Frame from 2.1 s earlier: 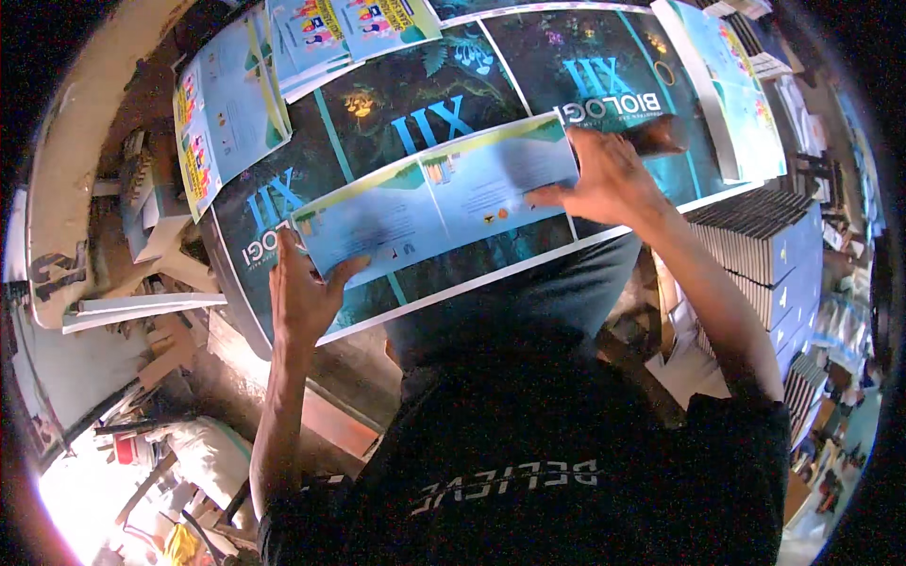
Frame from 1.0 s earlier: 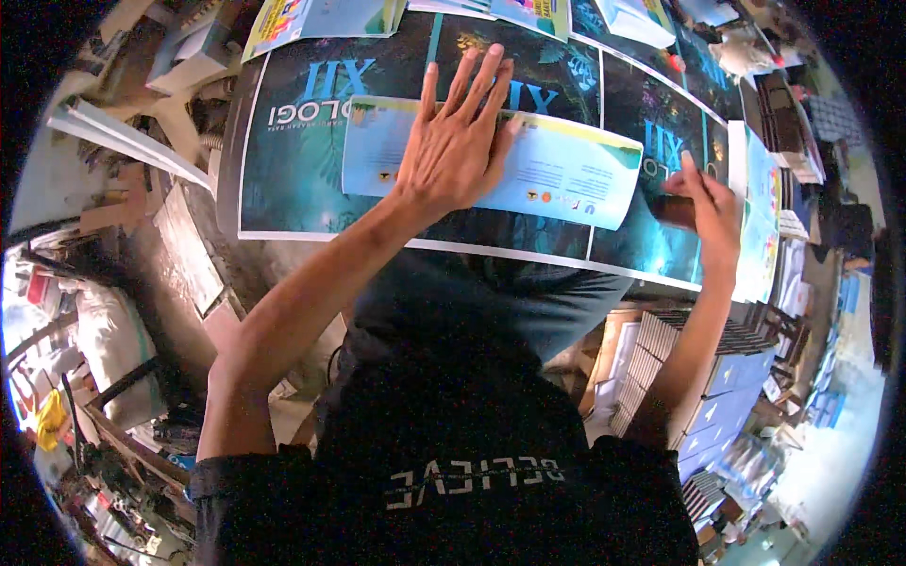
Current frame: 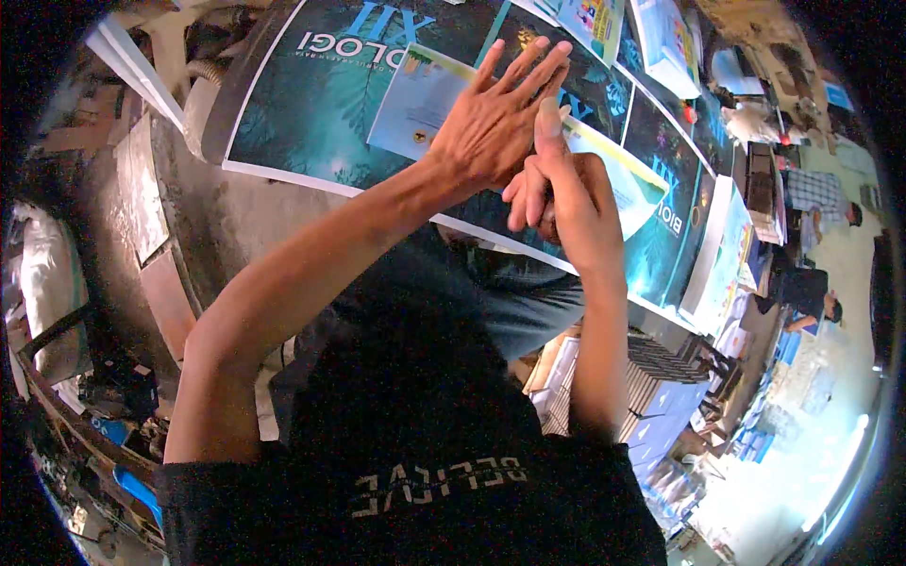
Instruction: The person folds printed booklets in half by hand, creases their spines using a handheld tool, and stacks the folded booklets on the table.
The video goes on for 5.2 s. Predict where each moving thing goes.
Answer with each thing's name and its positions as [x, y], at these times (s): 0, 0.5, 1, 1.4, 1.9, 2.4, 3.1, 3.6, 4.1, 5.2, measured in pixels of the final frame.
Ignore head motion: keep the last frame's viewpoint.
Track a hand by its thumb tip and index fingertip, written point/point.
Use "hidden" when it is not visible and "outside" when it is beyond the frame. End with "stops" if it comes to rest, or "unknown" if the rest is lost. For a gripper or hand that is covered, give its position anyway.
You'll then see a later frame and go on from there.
bundle of printed booklet sheets: [512, 139] [515, 139] [514, 144] [513, 141] [513, 144] [505, 147] [505, 153] [516, 134] [493, 133] [470, 111]
brown handheld creasing tool: [545, 209] [576, 222] [645, 247] [614, 236] [637, 248] [642, 251] [625, 257] [656, 217] [476, 166] [423, 145]
left hand: [553, 127]/[566, 66] [564, 132]/[587, 85] [590, 146]/[603, 99] [598, 163]/[626, 122] [599, 167]/[634, 128] [604, 176]/[632, 138] [604, 189]/[629, 137] [626, 187]/[644, 131] [554, 145]/[584, 101] [565, 122]/[549, 47]
right hand: [556, 112]/[542, 211] [591, 143]/[561, 170] [689, 180]/[635, 249] [645, 161]/[600, 235] [700, 215]/[644, 250] [695, 210]/[654, 268] [644, 212]/[618, 263] [706, 180]/[655, 222] [483, 106]/[468, 157] [448, 58]/[525, 48]

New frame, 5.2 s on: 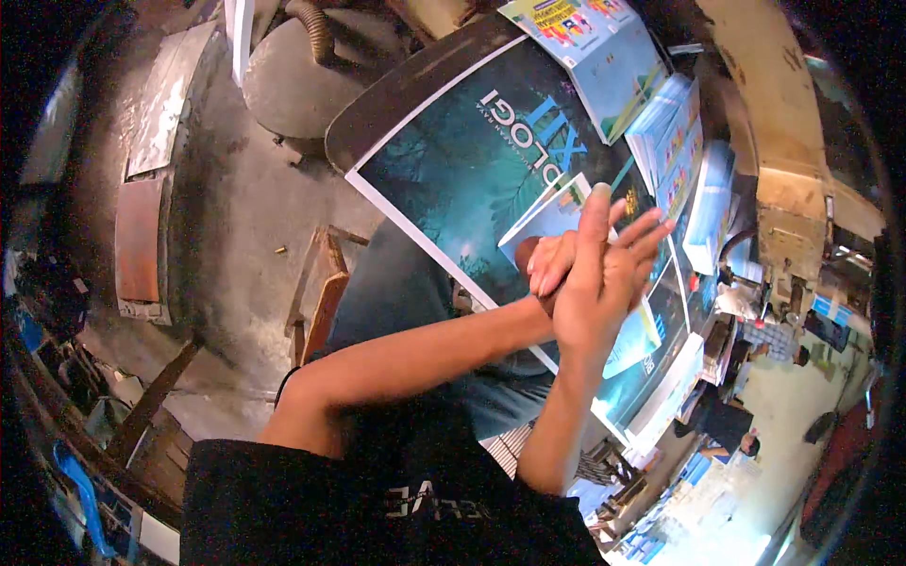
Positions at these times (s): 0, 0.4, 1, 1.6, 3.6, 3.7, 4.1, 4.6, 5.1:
bundle of printed booklet sheets: [573, 248] [557, 245] [585, 286] [609, 309] [612, 296] [597, 277] [586, 258] [574, 259] [571, 243]
brown handheld creasing tool: [538, 266] [577, 269] hidden hidden hidden hidden hidden hidden hidden
left hand: [638, 295]/[660, 238] [637, 298]/[660, 246] [620, 272]/[617, 245] [580, 249]/[553, 131] [593, 328]/[607, 290] [582, 283]/[593, 247] [574, 227]/[585, 199] [546, 210]/[559, 182] [550, 205]/[555, 187]
right hand: [600, 211]/[640, 222] [624, 220]/[605, 222] [647, 324]/[652, 304] [651, 367]/[686, 369] [648, 376]/[653, 356] [625, 355]/[650, 346] [622, 314]/[637, 306] [627, 313]/[639, 307] [620, 314]/[623, 302]

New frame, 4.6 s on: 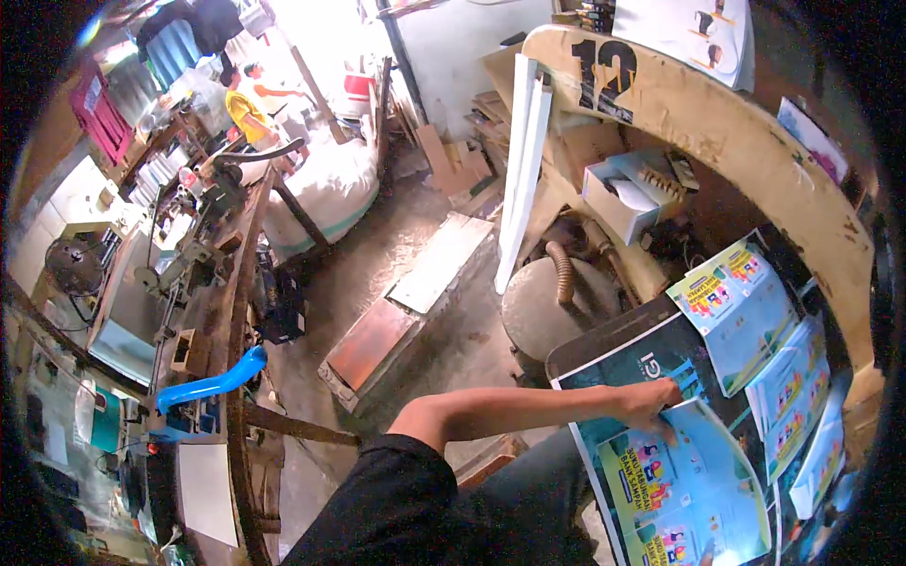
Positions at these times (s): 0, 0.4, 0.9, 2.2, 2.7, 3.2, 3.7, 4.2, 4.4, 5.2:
bundle of printed booklet sheets: [682, 495] [686, 483] [655, 493] [692, 476] [682, 487] [687, 482] [690, 476] [642, 482] [589, 439] [670, 490]
blue and yellow printed cover sheet: hidden hidden hidden hidden hidden hidden hidden [658, 492] [704, 526] hidden
left hand: [669, 447]/[686, 428] [671, 442]/[681, 431] [659, 447]/[674, 443] [675, 449]/[697, 437] [668, 452]/[689, 433] [670, 449]/[691, 432] [670, 451]/[690, 440] [603, 433]/[600, 419] [544, 391]/[546, 365] [594, 480]/[601, 451]
right hand: [713, 553]/[728, 553] [709, 557]/[718, 551] [696, 564]/outside [719, 549]/[726, 539] [711, 565]/[718, 552] [715, 556]/[723, 547] [725, 542]/[729, 533] [717, 542]/[724, 538] outside outside

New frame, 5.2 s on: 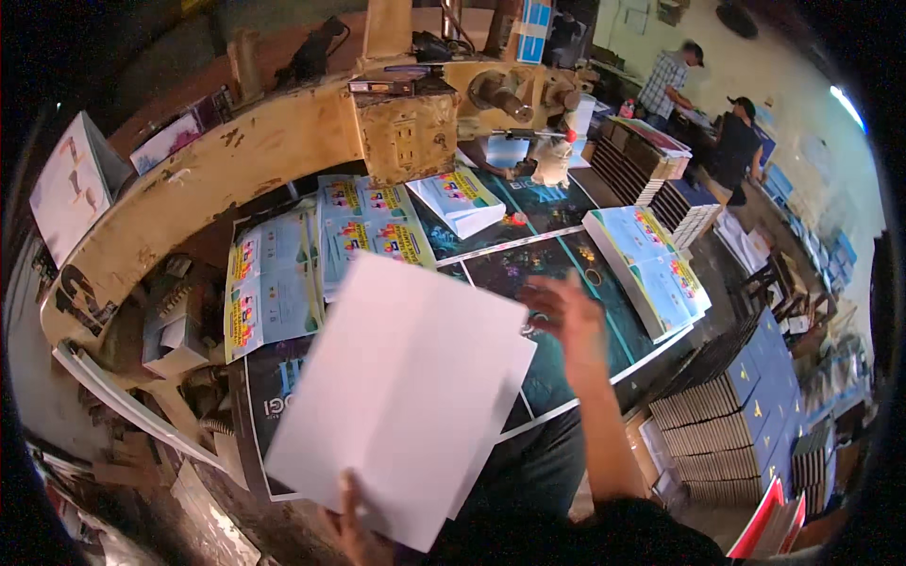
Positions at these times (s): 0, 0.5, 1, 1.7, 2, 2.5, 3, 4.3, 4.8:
bundle of printed booklet sheets: [403, 396] [426, 414] [425, 404] [439, 383] [438, 383] [433, 386] [426, 383] [429, 427] [428, 428]
left hand: [368, 479]/[350, 463] [400, 496]/[379, 492] [317, 458]/[293, 432] [356, 438]/[340, 426] [366, 445]/[339, 424] [357, 435]/[336, 424] [362, 435]/[330, 409] [365, 454]/[343, 443] [370, 459]/[349, 448]
right hand: [552, 291]/[533, 285] [482, 338]/[496, 333] [526, 389]/[530, 369] [554, 375]/[559, 367] [554, 353]/[577, 362] [543, 365]/[553, 351] [558, 360]/[563, 350] [539, 390]/[546, 378] [546, 417]/[555, 387]

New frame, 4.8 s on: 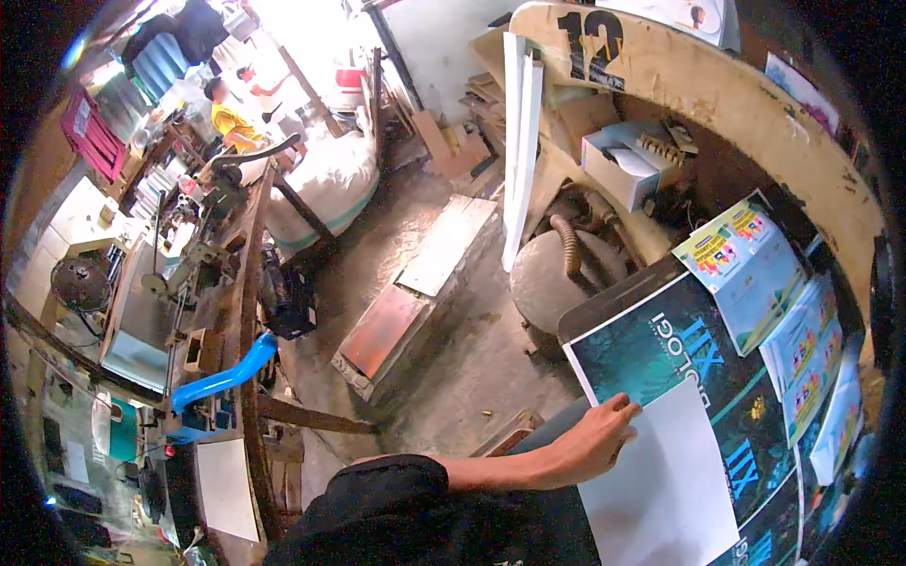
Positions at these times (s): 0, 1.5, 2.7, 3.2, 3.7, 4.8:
bundle of printed booklet sheets: [660, 484] [653, 490] [695, 479] [691, 469] [703, 481] [699, 475]
brown handheld creasing tool: outside outside outside outside outside [717, 554]
left hand: [625, 435]/[635, 411] [577, 409]/[609, 410] [650, 415]/[673, 368] [688, 415]/[759, 377] [725, 476]/[758, 441] [738, 447]/[766, 422]
right hand: outside outside [692, 548]/[715, 547] [686, 538]/[710, 540] [716, 542]/[764, 542] unknown

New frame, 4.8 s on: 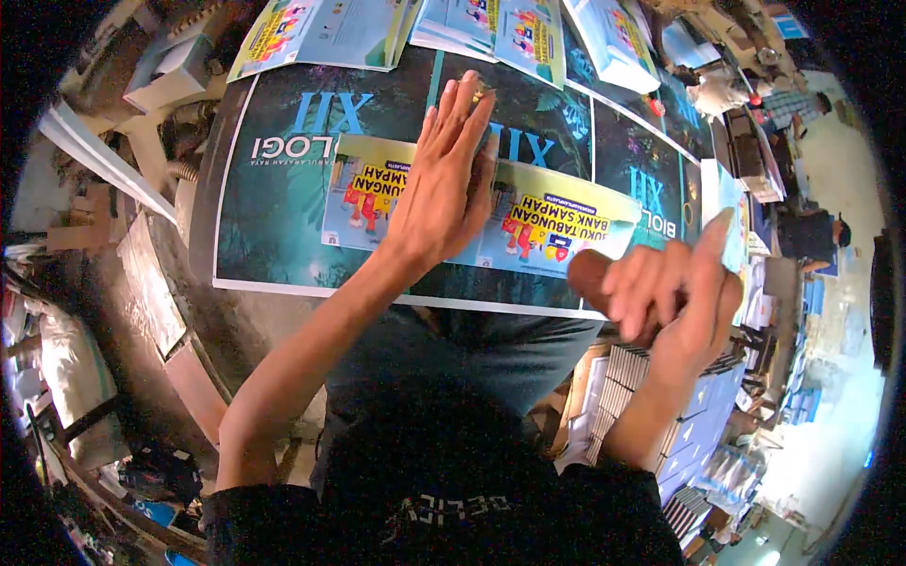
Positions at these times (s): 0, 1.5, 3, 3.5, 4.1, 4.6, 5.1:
bundle of printed booklet sheets: [478, 212] hidden [451, 195] [452, 191] [417, 198] [442, 194] [483, 205]
brown handheld creasing tool: [602, 283] [597, 275] hidden [423, 245] [364, 237] [376, 237] [305, 244]
right hand: [743, 243]/[682, 322] [650, 215]/[617, 292] [603, 203]/[551, 255] [479, 139]/[449, 160] [373, 149]/[422, 97] [374, 142]/[403, 158] [274, 151]/[325, 233]

